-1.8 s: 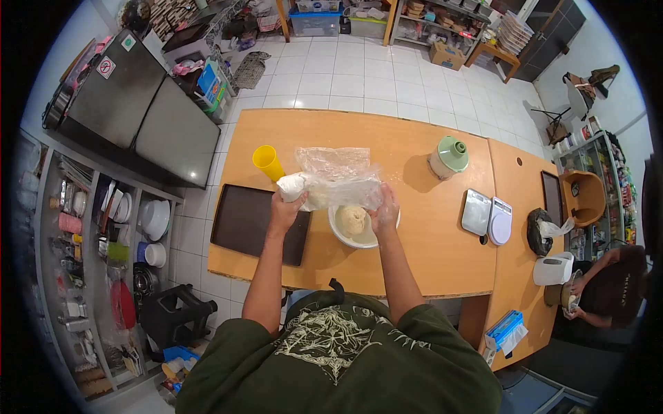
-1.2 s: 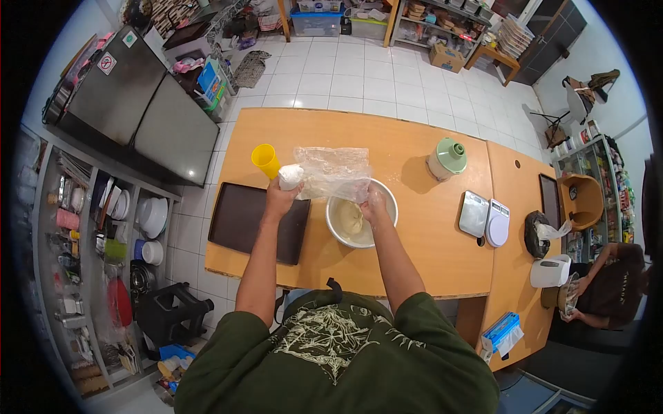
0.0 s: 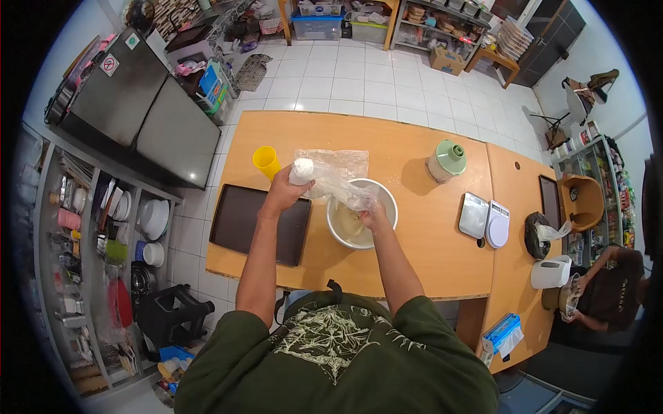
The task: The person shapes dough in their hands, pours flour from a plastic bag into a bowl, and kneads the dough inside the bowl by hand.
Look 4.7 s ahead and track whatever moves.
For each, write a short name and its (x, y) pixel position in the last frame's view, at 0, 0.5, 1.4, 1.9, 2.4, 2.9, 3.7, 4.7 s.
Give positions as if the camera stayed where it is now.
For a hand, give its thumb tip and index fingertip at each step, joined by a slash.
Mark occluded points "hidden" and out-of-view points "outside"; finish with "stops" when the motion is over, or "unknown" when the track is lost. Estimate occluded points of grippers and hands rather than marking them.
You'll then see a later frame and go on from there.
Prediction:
right hand: (367, 188)/(358, 187) (365, 188)/(359, 187) (362, 198)/(358, 200) (359, 200)/(357, 200) (360, 201)/(358, 202) (362, 202)/(364, 199) (364, 203)/(368, 200) (378, 162)/(375, 172)

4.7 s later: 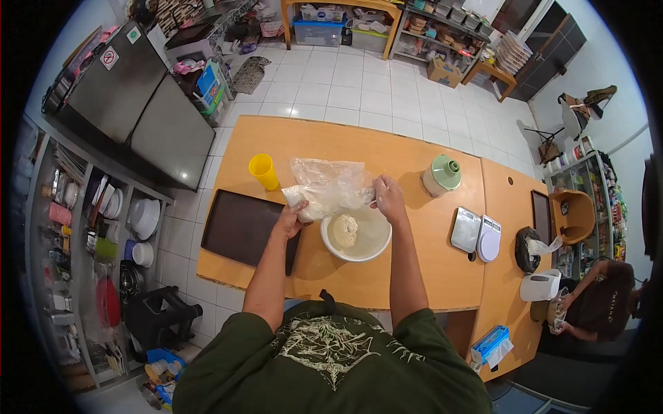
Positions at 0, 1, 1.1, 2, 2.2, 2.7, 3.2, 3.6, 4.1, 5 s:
clear plastic bag of flour: (321, 199) (302, 179) stops
lump of dough: (345, 230) (345, 230) (345, 230) (341, 227) (343, 222) (342, 217) (346, 222) (345, 223) (347, 222) (352, 217)
left hand: (307, 200)/(307, 194) (297, 191)/(308, 192) (299, 192)/(308, 194) (327, 211)/(322, 212) (326, 206)/(322, 208) stops
right hand: (376, 177)/(373, 187) (304, 153)/(309, 159) (301, 158)/(306, 162) (333, 237)/(337, 212) (338, 233)/(336, 207) (339, 222)/(346, 211) (349, 229)/(362, 206) (339, 240)/(341, 215) (341, 227)/(338, 210) (343, 215)/(355, 217)

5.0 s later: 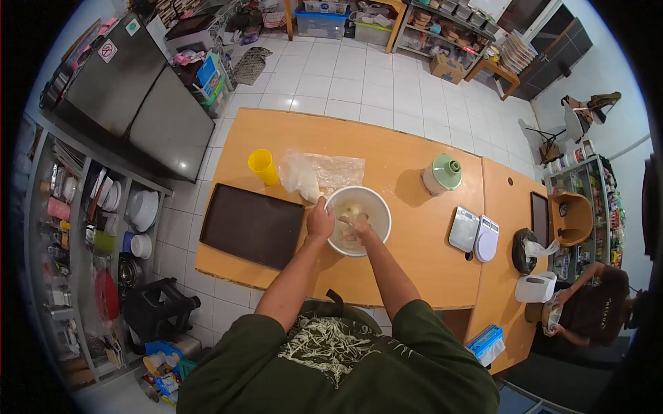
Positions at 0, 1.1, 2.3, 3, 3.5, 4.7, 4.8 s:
lump of dough: (351, 214) (348, 216) (352, 217) (344, 224) (343, 227) (342, 219) (342, 217)
right hand: (342, 212)/(355, 214) (343, 217)/(350, 212) (341, 218)/(345, 212) (333, 215)/(337, 217) (352, 196)/(354, 200) (350, 205)/(343, 210) (348, 204)/(338, 208)

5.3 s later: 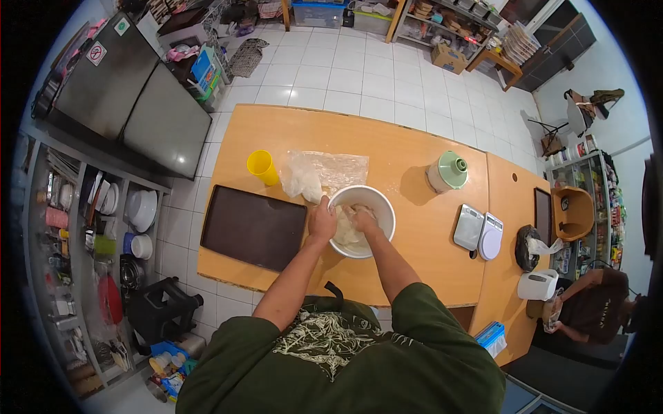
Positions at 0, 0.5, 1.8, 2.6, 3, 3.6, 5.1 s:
lump of dough: (349, 226) (346, 239) (346, 224) (345, 223) (347, 218) (350, 215) (353, 214)
right hand: (346, 208)/(353, 202) (347, 244)/(352, 242) (347, 237)/(342, 213) (341, 230)/(346, 220) (347, 235)/(351, 206) (346, 221)/(359, 199) (350, 227)/(352, 197)

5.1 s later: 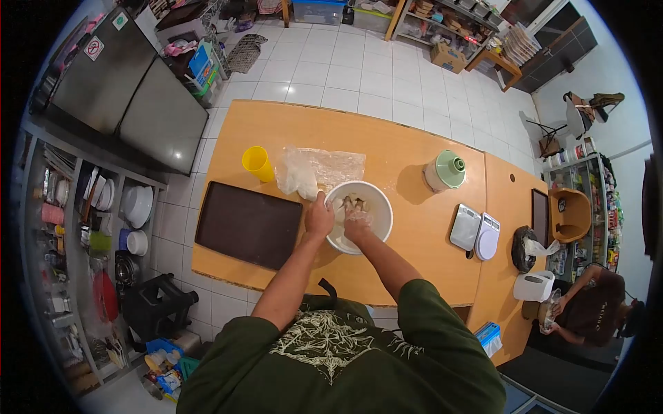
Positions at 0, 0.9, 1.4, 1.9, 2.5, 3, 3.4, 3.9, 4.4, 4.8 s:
lump of dough: (349, 212) (345, 217) (345, 212) (347, 206) (347, 204) (346, 209) (345, 209) (351, 208) (350, 220) (345, 226)
right hand: (346, 225)/(348, 195) (327, 223)/(331, 233) (349, 218)/(348, 221) (340, 206)/(357, 187) (343, 205)/(346, 191) (341, 212)/(347, 206) (338, 221)/(342, 206) (346, 234)/(353, 221) (361, 210)/(357, 201) (340, 212)/(348, 215)

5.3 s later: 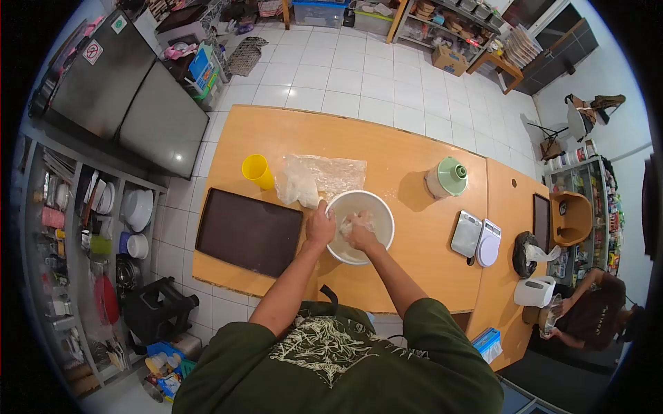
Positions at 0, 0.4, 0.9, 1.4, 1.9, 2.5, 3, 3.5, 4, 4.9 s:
lump of dough: (352, 227) (348, 235) (347, 241) (344, 237) (347, 228) (345, 230) (343, 229) (346, 220) (349, 221) (349, 225)
right hand: (341, 232)/(347, 221) (338, 232)/(344, 230) (340, 243)/(345, 248) (339, 218)/(338, 230) (367, 205)/(363, 209) (326, 233)/(334, 233) (350, 198)/(343, 201) (349, 224)/(354, 215) (353, 230)/(359, 224) (338, 241)/(350, 208)

